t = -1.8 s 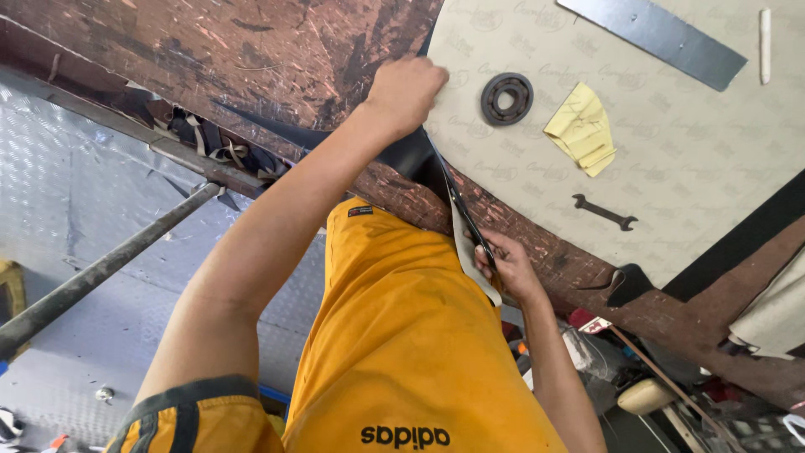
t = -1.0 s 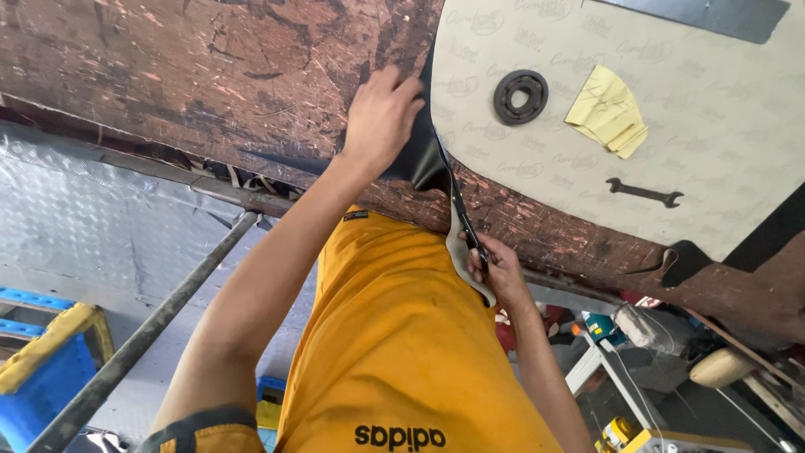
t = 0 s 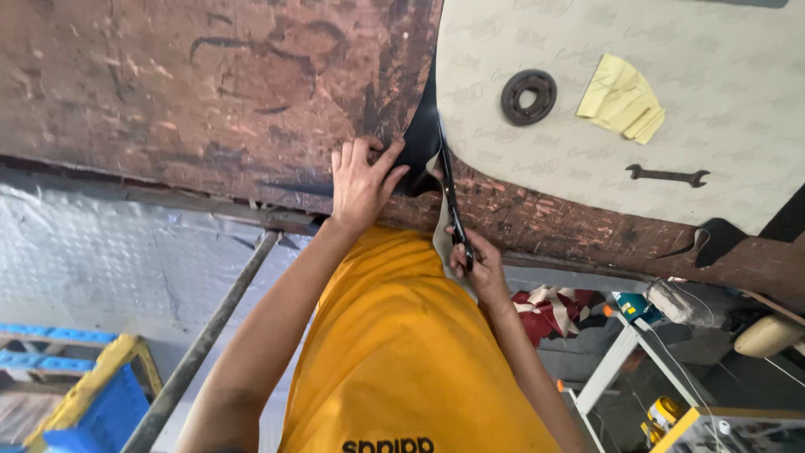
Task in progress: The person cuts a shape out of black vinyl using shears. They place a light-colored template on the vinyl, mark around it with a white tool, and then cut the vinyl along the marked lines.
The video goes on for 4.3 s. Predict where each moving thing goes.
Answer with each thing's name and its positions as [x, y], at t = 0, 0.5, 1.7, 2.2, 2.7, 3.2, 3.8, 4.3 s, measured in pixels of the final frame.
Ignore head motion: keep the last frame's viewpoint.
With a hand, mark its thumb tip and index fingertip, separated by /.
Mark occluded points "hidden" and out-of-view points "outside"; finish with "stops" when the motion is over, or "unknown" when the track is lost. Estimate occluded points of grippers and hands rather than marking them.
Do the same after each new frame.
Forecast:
black shears: [453, 206] [445, 192] [434, 156] [433, 145] [439, 127] [434, 105] [429, 85] [435, 62]
large black vinyl sheet: [419, 145] [423, 138] [408, 167] [405, 163] [391, 137] [378, 130] outside outside
left hand: [404, 169]/[401, 142] [398, 172]/[406, 142] [381, 191]/[403, 154] [379, 188]/[390, 168] [366, 155]/[364, 150] [358, 110]/[363, 100] outside outside
right hand: [457, 247]/[448, 232] [443, 233]/[434, 216] [425, 201]/[419, 186] [422, 197]/[416, 180] [425, 172]/[418, 159] [416, 159]/[413, 144] [413, 133]/[407, 118] [418, 103]/[408, 91]

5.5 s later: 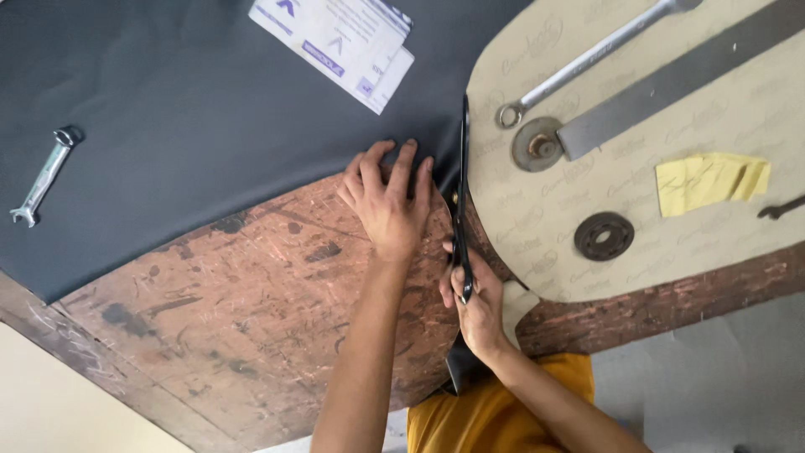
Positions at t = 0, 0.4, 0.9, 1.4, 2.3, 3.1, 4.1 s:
black shears: [460, 214] [450, 206] [450, 198] [450, 177] [424, 148] [425, 122] [472, 80]
large black vinyl sheet: [189, 120] [172, 107] [181, 111] [164, 92] [149, 96] [141, 91] [164, 79]
left hand: [426, 163]/[410, 144] [428, 160]/[412, 142] [422, 166]/[406, 145] [323, 149]/[298, 123] stops
right hand: [458, 272]/[445, 247] [441, 265]/[429, 242] [436, 257]/[426, 230] [424, 237]/[413, 214] [389, 200]/[379, 176] [398, 170]/[374, 166] [430, 137]/[412, 114]

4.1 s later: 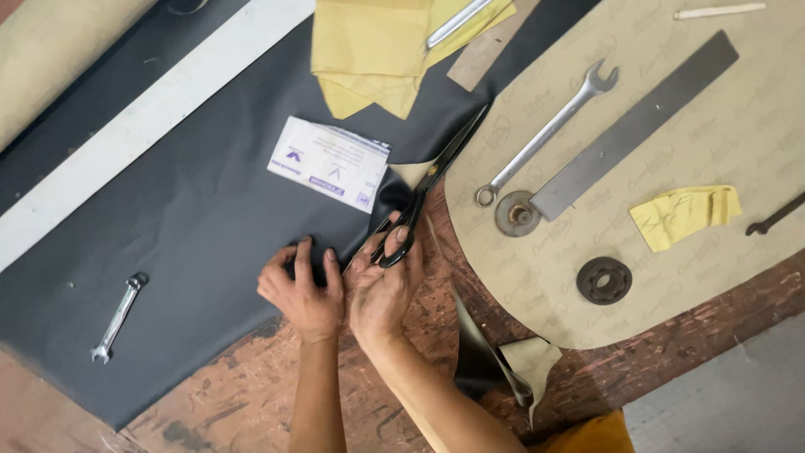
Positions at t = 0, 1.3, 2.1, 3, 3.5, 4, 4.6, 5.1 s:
black shears: [428, 184] [411, 334] outside [445, 366] [359, 253] [368, 208] [386, 198] [417, 163]
large black vinyl sheet: [208, 233] [214, 261] [156, 395] [51, 339] [84, 321] [165, 193] [197, 152] [208, 152]
left hand: [329, 253]/[305, 238] [311, 253]/[292, 240] [212, 401]/[201, 396] [174, 290]/[172, 245] [357, 146]/[374, 115] [383, 140]/[413, 113] [392, 144]/[420, 117] [394, 129]/[422, 102]
right hand: [404, 232]/[390, 216] [421, 390]/[406, 367] outside [447, 412]/[427, 388] [345, 308]/[326, 290] [331, 252]/[330, 229] [353, 232]/[341, 212] [384, 200]/[367, 181]

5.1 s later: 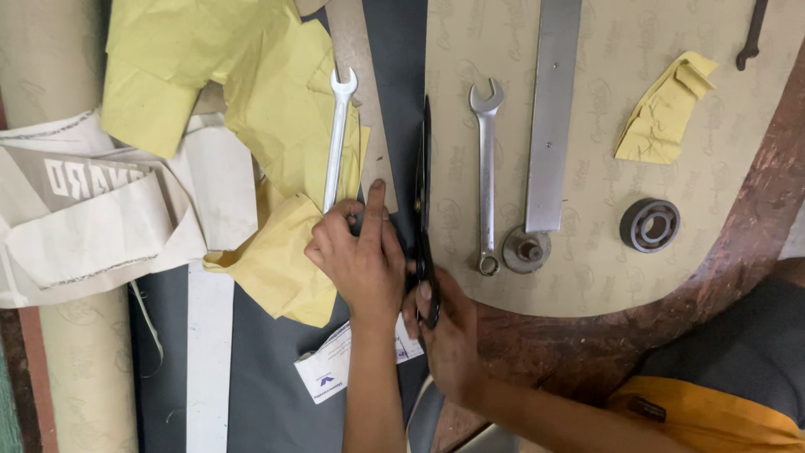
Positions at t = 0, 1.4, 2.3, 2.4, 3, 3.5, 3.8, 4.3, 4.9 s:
black shears: [424, 224] [438, 123] [434, 61] [436, 59] [441, 13] outside outside outside outside
large black vinyl sheet: [264, 377] [272, 336] [262, 330] [263, 327] [257, 328] [258, 326] [257, 322] [256, 334] [258, 333]
right hand: [426, 278]/[403, 274] [437, 180]/[413, 177] [436, 108]/[410, 116] [434, 105]/[410, 115] [440, 61]/[415, 74] [451, 22]/[422, 44] [437, 3]/[411, 27] outside outside

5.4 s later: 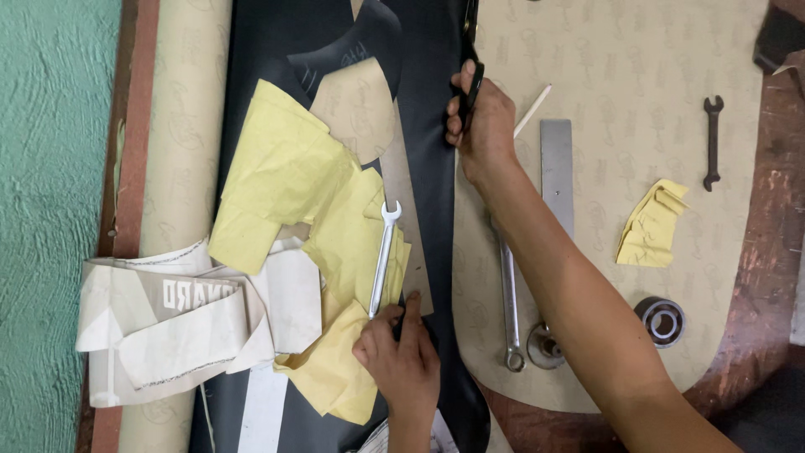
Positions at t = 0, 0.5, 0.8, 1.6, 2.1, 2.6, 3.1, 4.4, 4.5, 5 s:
black shears: [470, 53] [471, 64] [475, 36] [594, 314] outside outside outside outside outside outside
large black vinyl sheet: [314, 430] [310, 447] [307, 452] outside [356, 50] outside stops
small black vinyl scrap: [780, 38] [780, 38] [780, 38] [780, 38] [780, 38] [780, 38] [780, 38] outside outside [559, 23]
left hand: [417, 324]/[414, 294] [418, 334]/[412, 303] [419, 340]/[412, 309] [441, 343]/[406, 317] [414, 388]/[392, 372] outside/[285, 429] outside outside outside outside
right hand: [471, 56]/[453, 80] [470, 55]/[457, 79] [488, 3]/[464, 33] [474, 24]/[464, 52] outside outside outside outside outside outside

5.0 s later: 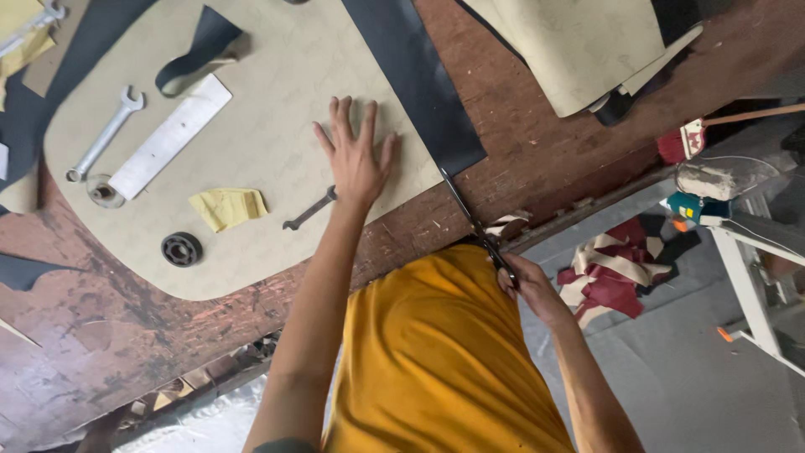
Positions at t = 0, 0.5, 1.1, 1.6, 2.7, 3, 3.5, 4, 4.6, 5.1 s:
black shears: [479, 229] [482, 227] [476, 217] [473, 212] [449, 167] [448, 163] [443, 146] [434, 121] [422, 102] [418, 88]
left hand: [393, 135]/[370, 100] [409, 133]/[385, 100] [409, 137]/[386, 103] [410, 138]/[386, 103] [407, 133]/[387, 101] [408, 130]/[387, 97] [416, 136]/[393, 101] [419, 139]/[398, 105] [418, 137]/[394, 102] [379, 77]/[353, 40]
right hand: [501, 273]/[488, 262] [500, 267]/[486, 253] [492, 258]/[483, 246] [487, 246]/[478, 235] [462, 203]/[452, 194] [461, 200]/[452, 189] [461, 186]/[446, 170] [449, 164]/[438, 151] [438, 138]/[427, 128] [431, 123]/[423, 115]

